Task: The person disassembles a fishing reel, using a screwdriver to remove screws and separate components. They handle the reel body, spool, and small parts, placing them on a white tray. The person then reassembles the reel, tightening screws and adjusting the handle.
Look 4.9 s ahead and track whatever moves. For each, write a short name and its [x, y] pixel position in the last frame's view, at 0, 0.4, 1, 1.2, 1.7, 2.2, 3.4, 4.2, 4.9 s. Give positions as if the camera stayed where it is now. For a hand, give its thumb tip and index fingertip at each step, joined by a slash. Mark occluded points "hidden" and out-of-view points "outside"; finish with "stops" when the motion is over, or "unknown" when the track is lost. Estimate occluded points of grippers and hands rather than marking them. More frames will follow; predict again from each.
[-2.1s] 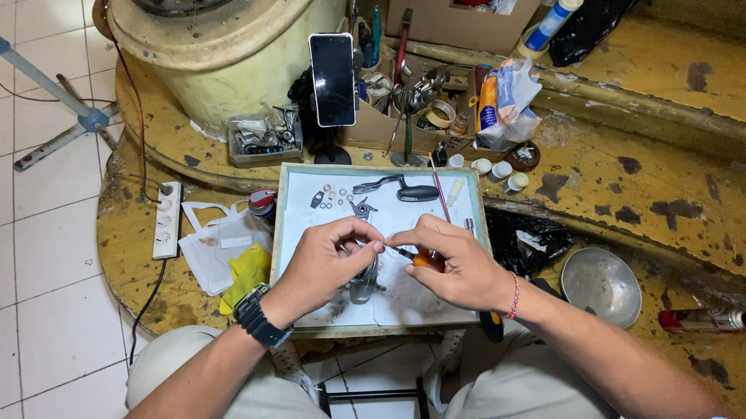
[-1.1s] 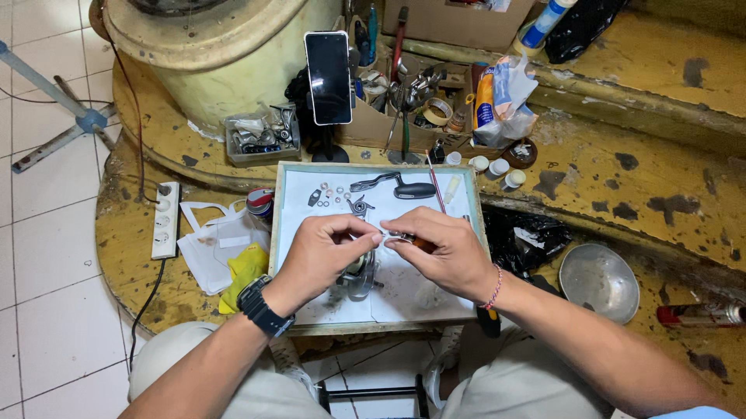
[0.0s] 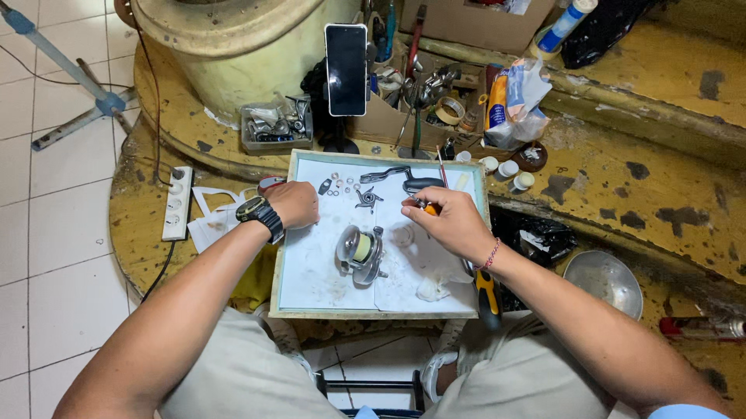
silver fishing reel with yellow line: [361, 254] [361, 254] [361, 254] [361, 254] [361, 254] [365, 253] [361, 209] [355, 204] [366, 204]
small orange-handled screwdriver: [429, 207] [429, 208] [442, 197] [454, 191] [453, 193] [441, 205] [416, 223] [413, 229] [420, 234]
left hand: [313, 213]/[308, 220] [319, 213]/[310, 214] [324, 208]/[317, 212] [325, 210]/[316, 214] [351, 196]/[341, 208] [365, 234]/[348, 235] [384, 225]/[357, 176] [388, 231]/[356, 175] [392, 233]/[366, 180]
right hand: [405, 212]/[405, 208] [408, 213]/[407, 210] [421, 197]/[417, 194] [430, 190]/[428, 187] [433, 193]/[431, 189] [435, 212]/[428, 195] [412, 227]/[400, 214] [409, 231]/[397, 224] [410, 234]/[403, 228]

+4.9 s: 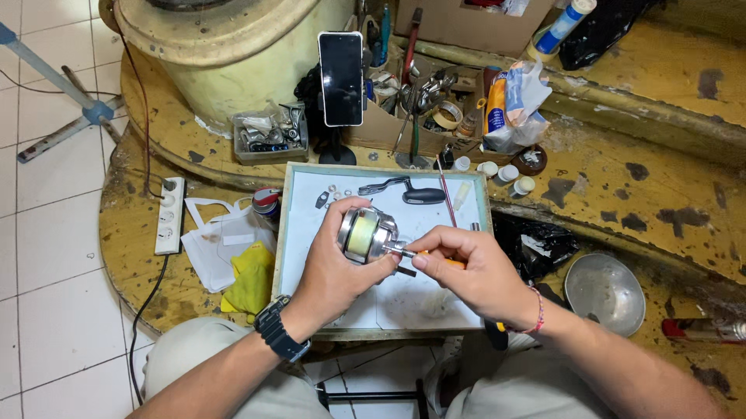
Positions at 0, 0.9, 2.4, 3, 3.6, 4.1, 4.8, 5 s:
right hand: [414, 258]/[406, 251] [408, 259]/[413, 235] [419, 242]/[414, 242] [414, 253]/[414, 248] [415, 251]/[413, 249] [415, 252]/[415, 248] [411, 263]/[415, 236] [419, 247]/[417, 265]

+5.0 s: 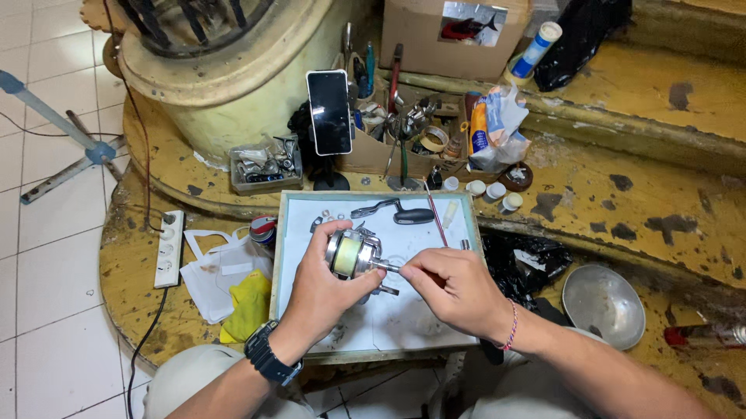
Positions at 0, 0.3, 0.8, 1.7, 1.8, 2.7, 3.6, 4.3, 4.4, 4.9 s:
left hand: [382, 277]/[349, 227] [379, 275]/[348, 227] [379, 276]/[348, 227] [377, 276]/[350, 231] [376, 277]/[347, 232] [373, 279]/[345, 233] [374, 287]/[345, 233] [375, 284]/[348, 235] [379, 280]/[351, 236] [376, 255]/[354, 229]
right hand: [406, 264]/[405, 282] [395, 280]/[394, 252] [390, 279]/[386, 258] [394, 285]/[385, 266] [399, 282]/[384, 265] [414, 280]/[382, 265] [398, 288]/[374, 278] [399, 289]/[379, 272] [399, 284]/[381, 265] [397, 285]/[389, 256]

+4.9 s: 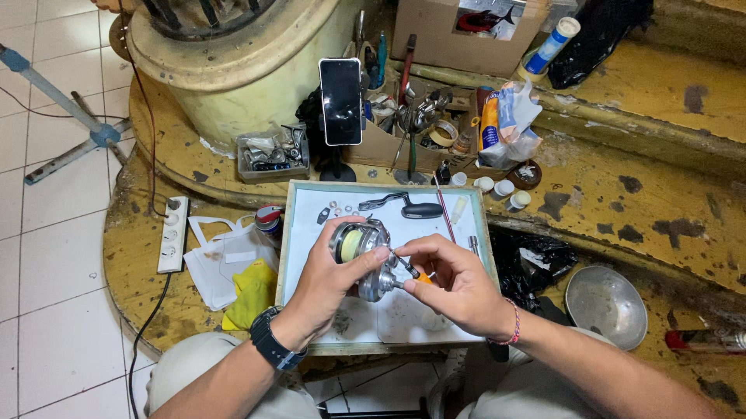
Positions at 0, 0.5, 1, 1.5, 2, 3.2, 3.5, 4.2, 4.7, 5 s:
silver fishing reel with yellow line: [366, 256] [366, 260] [315, 224] [286, 215] [297, 219] [373, 247] [391, 248] [386, 249] [380, 252] [375, 256]
small orange-handled screwdriver: [421, 276] [420, 278] [406, 263] [354, 248] [353, 251] [446, 240] [476, 241] [458, 232] [444, 230] [440, 229]
left hand: [389, 248]/[364, 220] [388, 255]/[364, 221] [314, 202]/[308, 194] [259, 187]/[294, 186] [276, 193]/[308, 191] [377, 273]/[362, 194] [400, 303]/[377, 195] [393, 292]/[378, 208] [401, 297]/[374, 215] [402, 292]/[375, 225]
right hand: [407, 278]/[399, 249] [404, 280]/[397, 250] [393, 268]/[387, 243] [355, 257]/[344, 245] [352, 260]/[345, 249] [414, 246]/[406, 236] [429, 239]/[424, 225] [417, 238]/[412, 216] [404, 246]/[399, 216] [398, 249]/[396, 213]

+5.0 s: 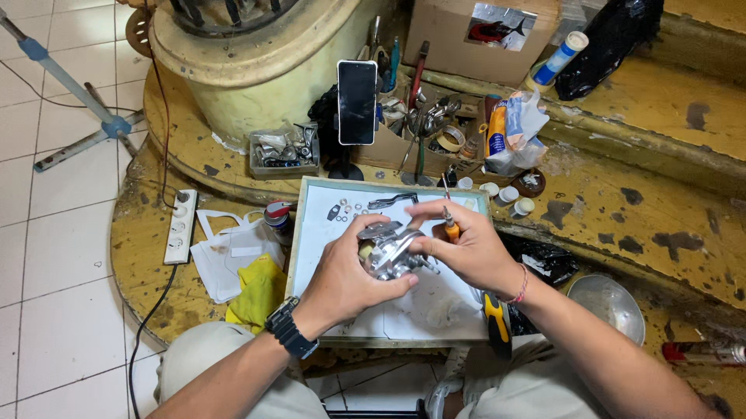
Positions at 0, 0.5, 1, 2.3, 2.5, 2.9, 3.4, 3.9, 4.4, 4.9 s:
silver fishing reel with yellow line: [388, 250] [377, 239] [374, 239] [377, 234] [372, 234] [375, 236] stops
small orange-handled screwdriver: [451, 227] [418, 259] [409, 266] [407, 259] [408, 262] [412, 270] stops
left hand: [415, 284]/[389, 220] [400, 266]/[368, 209] [395, 269]/[363, 214] [393, 256]/[365, 206] [393, 252]/[361, 203] [397, 254]/[365, 205] [402, 259]/[370, 207] [400, 260]/[369, 207] stops
right hand: [410, 244]/[409, 210] [417, 265]/[407, 252] [407, 276]/[403, 257] [412, 255]/[416, 274] [404, 266]/[404, 265] [400, 278]/[412, 257] [408, 281]/[417, 264] [406, 267]/[413, 271] [414, 258]/[414, 275] [397, 276]/[409, 257]

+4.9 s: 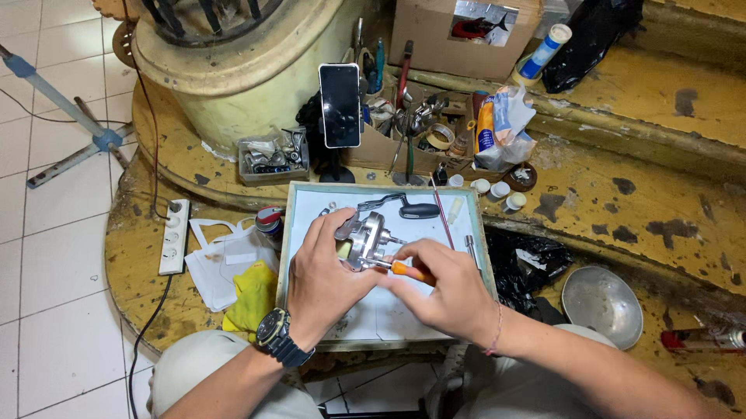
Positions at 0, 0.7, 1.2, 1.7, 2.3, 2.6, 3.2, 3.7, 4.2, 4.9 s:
right hand: [382, 278]/[394, 258] [402, 260]/[406, 284] [403, 254]/[412, 287] [390, 274]/[397, 259] [402, 257]/[396, 270] [397, 270]/[394, 265] [391, 276]/[383, 256] [397, 276]/[379, 260] [394, 285]/[380, 258] [396, 278]/[379, 261]

